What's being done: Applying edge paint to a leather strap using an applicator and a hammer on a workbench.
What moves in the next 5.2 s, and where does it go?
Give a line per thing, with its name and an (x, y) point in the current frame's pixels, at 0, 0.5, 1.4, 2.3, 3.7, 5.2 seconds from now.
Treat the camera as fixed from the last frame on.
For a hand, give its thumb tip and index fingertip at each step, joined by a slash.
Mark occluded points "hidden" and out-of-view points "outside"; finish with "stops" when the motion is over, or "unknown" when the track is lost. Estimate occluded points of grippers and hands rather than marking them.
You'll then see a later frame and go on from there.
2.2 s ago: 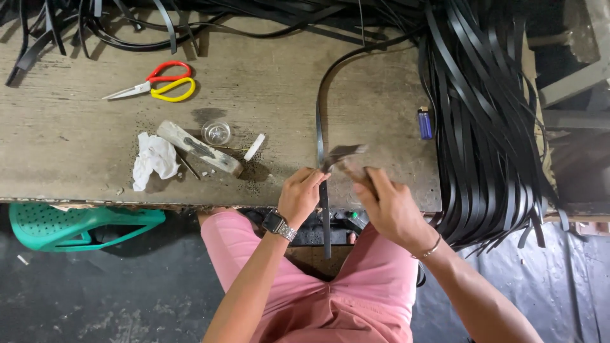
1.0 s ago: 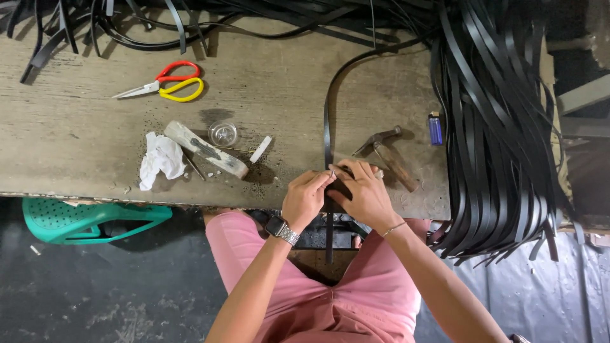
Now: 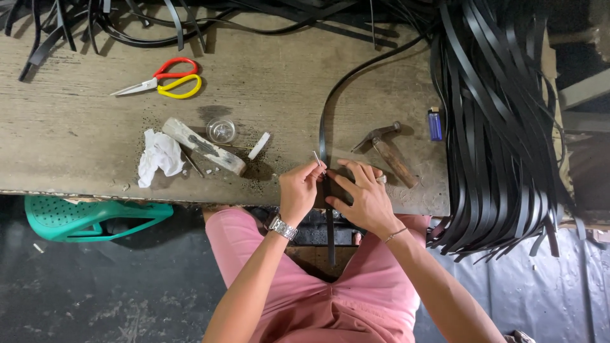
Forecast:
wooden-handled hammer: (387, 153) (387, 153) (377, 177) (388, 155) (391, 150) (390, 147)
right hand: (329, 199)/(333, 177) (346, 179)/(347, 162) (373, 197)/(377, 182) (327, 190)/(330, 168) (390, 161)/(401, 159) (325, 188)/(328, 167)

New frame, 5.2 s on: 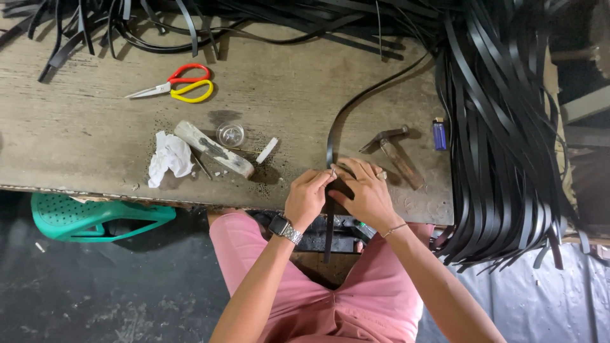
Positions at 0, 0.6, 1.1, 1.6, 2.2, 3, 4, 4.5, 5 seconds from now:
wooden-handled hammer: (396, 155) (396, 155) (396, 155) (396, 155) (364, 167) (394, 155) (401, 157) (401, 157) (394, 156)
right hand: (331, 193)/(335, 172) (329, 201)/(331, 175) (328, 201)/(332, 177) (341, 190)/(343, 169) (368, 187)/(376, 191) (393, 168)/(406, 158) (329, 206)/(334, 177) (329, 205)/(333, 176) (386, 168)/(403, 160)

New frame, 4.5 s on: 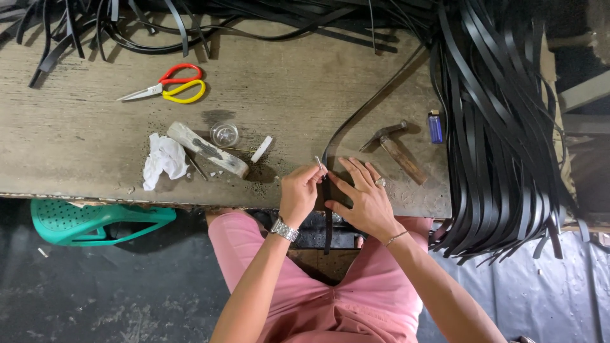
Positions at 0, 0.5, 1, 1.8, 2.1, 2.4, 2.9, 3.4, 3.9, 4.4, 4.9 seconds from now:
wooden-handled hammer: (396, 152) (390, 151) (372, 169) (388, 158) stops
left hand: (318, 170)/(326, 175) (321, 174)/(329, 174) (320, 175)/(328, 175) (318, 176)/(328, 175) (312, 166)/(319, 166) (313, 166)/(318, 167) (313, 165)/(318, 165) (312, 165)/(317, 165) (317, 168)/(322, 168) stops
right hand: (325, 203)/(329, 174) (382, 163)/(399, 155) (366, 188)/(376, 183) (336, 189)/(340, 170) (324, 198)/(326, 166) (325, 200)/(329, 169) (324, 199)/(330, 162) (326, 201)/(331, 163) (323, 210)/(326, 171) stops

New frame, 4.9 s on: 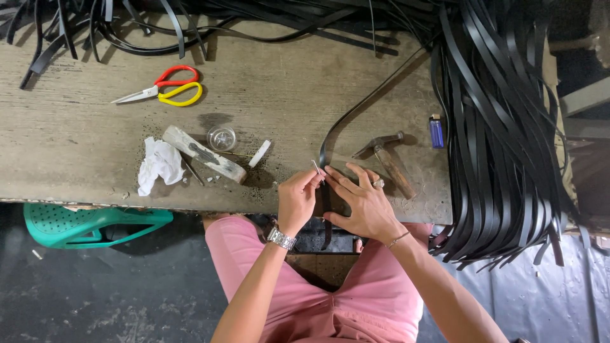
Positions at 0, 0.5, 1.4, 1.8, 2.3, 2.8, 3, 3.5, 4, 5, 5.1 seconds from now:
wooden-handled hammer: (389, 164) (389, 164) (352, 177) (353, 180) (388, 157) (391, 161) (391, 161) (391, 161) (391, 161) (391, 161) (387, 157)
thin metal punch: (317, 170) (319, 172) (327, 179) (329, 179) (329, 174) (308, 162) (311, 167) (315, 171) (318, 170) (324, 173) (325, 174)
left hand: (319, 174)/(324, 176) (319, 177)/(326, 178) (319, 181)/(328, 183) (321, 181)/(329, 183) (320, 180)/(329, 179) (309, 166)/(316, 170) (309, 169)/(316, 172) (316, 172)/(321, 176) (318, 172)/(324, 176) (319, 179)/(328, 179) (319, 179)/(328, 179)
right hand: (325, 216)/(325, 177) (325, 216)/(326, 178) (355, 195)/(367, 188) (352, 199)/(368, 195) (386, 174)/(388, 152) (322, 205)/(323, 180) (322, 212)/(324, 180) (323, 212)/(329, 180) (324, 211)/(327, 178) (377, 174)/(398, 151) (387, 169)/(399, 155)

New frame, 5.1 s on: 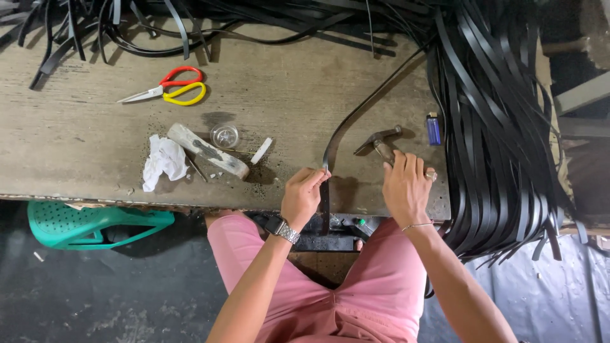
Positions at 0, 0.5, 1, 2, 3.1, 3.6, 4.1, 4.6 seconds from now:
wooden-handled hammer: (386, 152) (348, 170) (366, 161) (390, 164) stops
black leather strap: (337, 131) (339, 130) (337, 132) (335, 131) (334, 144) stops
thin metal punch: (326, 171) (328, 173) (327, 172) (292, 177) (342, 224) (345, 223) (335, 227) (341, 224)
left hand: (320, 176)/(329, 176) (322, 176)/(329, 176) (322, 175)/(329, 176) (295, 179)/(300, 175) (312, 230)/(321, 223) (325, 235)/(330, 225) (339, 234)/(339, 235) (335, 234)/(334, 224)
right hand: (386, 166)/(398, 152) (349, 187)/(360, 175) (365, 177)/(373, 162) (320, 192)/(327, 163) (339, 240)/(339, 253) (343, 242)/(342, 253) (337, 249)/(339, 261) (343, 240)/(341, 257)

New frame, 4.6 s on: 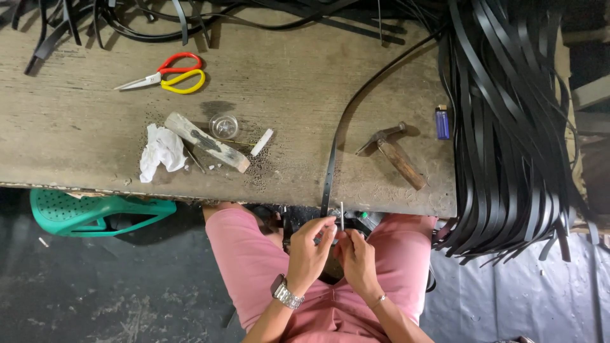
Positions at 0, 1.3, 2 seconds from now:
left hand: (336, 227)/(335, 217) (307, 226)/(313, 217) (288, 180)/(294, 178)
right hand: (344, 234)/(342, 251) (328, 227)/(324, 221) (311, 237)/(310, 229)

